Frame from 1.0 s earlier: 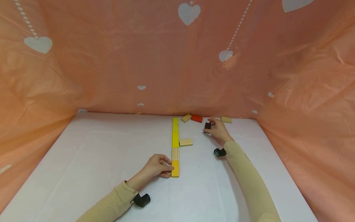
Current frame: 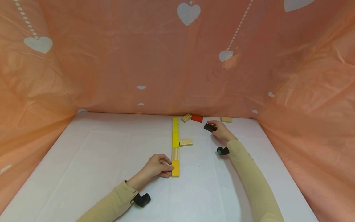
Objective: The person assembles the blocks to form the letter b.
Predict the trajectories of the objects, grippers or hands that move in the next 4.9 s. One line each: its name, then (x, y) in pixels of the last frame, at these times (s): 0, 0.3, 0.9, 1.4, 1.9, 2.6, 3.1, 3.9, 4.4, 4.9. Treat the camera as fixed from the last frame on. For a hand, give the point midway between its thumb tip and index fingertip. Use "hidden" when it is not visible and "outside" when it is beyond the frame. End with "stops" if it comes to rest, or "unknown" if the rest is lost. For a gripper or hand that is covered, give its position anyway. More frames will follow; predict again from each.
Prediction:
dark brown block: (210, 128) (210, 128) (207, 127) (202, 136) (200, 140) stops
right hand: (208, 127) (208, 128) (204, 128) (199, 136) (196, 140) (195, 141) (195, 142) (199, 143) stops

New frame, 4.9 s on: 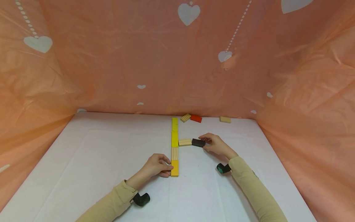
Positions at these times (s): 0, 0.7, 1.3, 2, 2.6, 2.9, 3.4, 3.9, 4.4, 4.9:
red block: (196, 118) (196, 118) (196, 118) (195, 118) (196, 118) (196, 121) (198, 124) (207, 126) (211, 139) (210, 148)
right hand: (199, 143) (198, 143) (198, 128) (193, 118) (191, 119) (192, 121) (194, 125) (201, 128) (206, 141) (206, 149)

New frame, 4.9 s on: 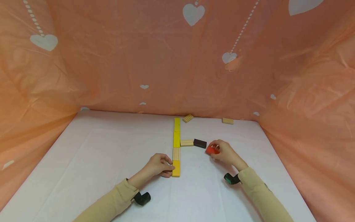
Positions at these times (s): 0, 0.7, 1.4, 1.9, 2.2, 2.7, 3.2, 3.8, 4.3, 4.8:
right hand: (208, 151) (206, 151) (208, 154) (207, 154) (207, 154) (208, 153) (209, 138) (196, 123) (187, 120) (185, 119)

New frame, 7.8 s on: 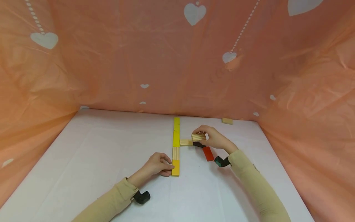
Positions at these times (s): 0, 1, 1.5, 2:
striped wooden block: (199, 137) (196, 163) (191, 168) (188, 170)
right hand: (194, 138) (192, 164) (187, 168) (184, 171)

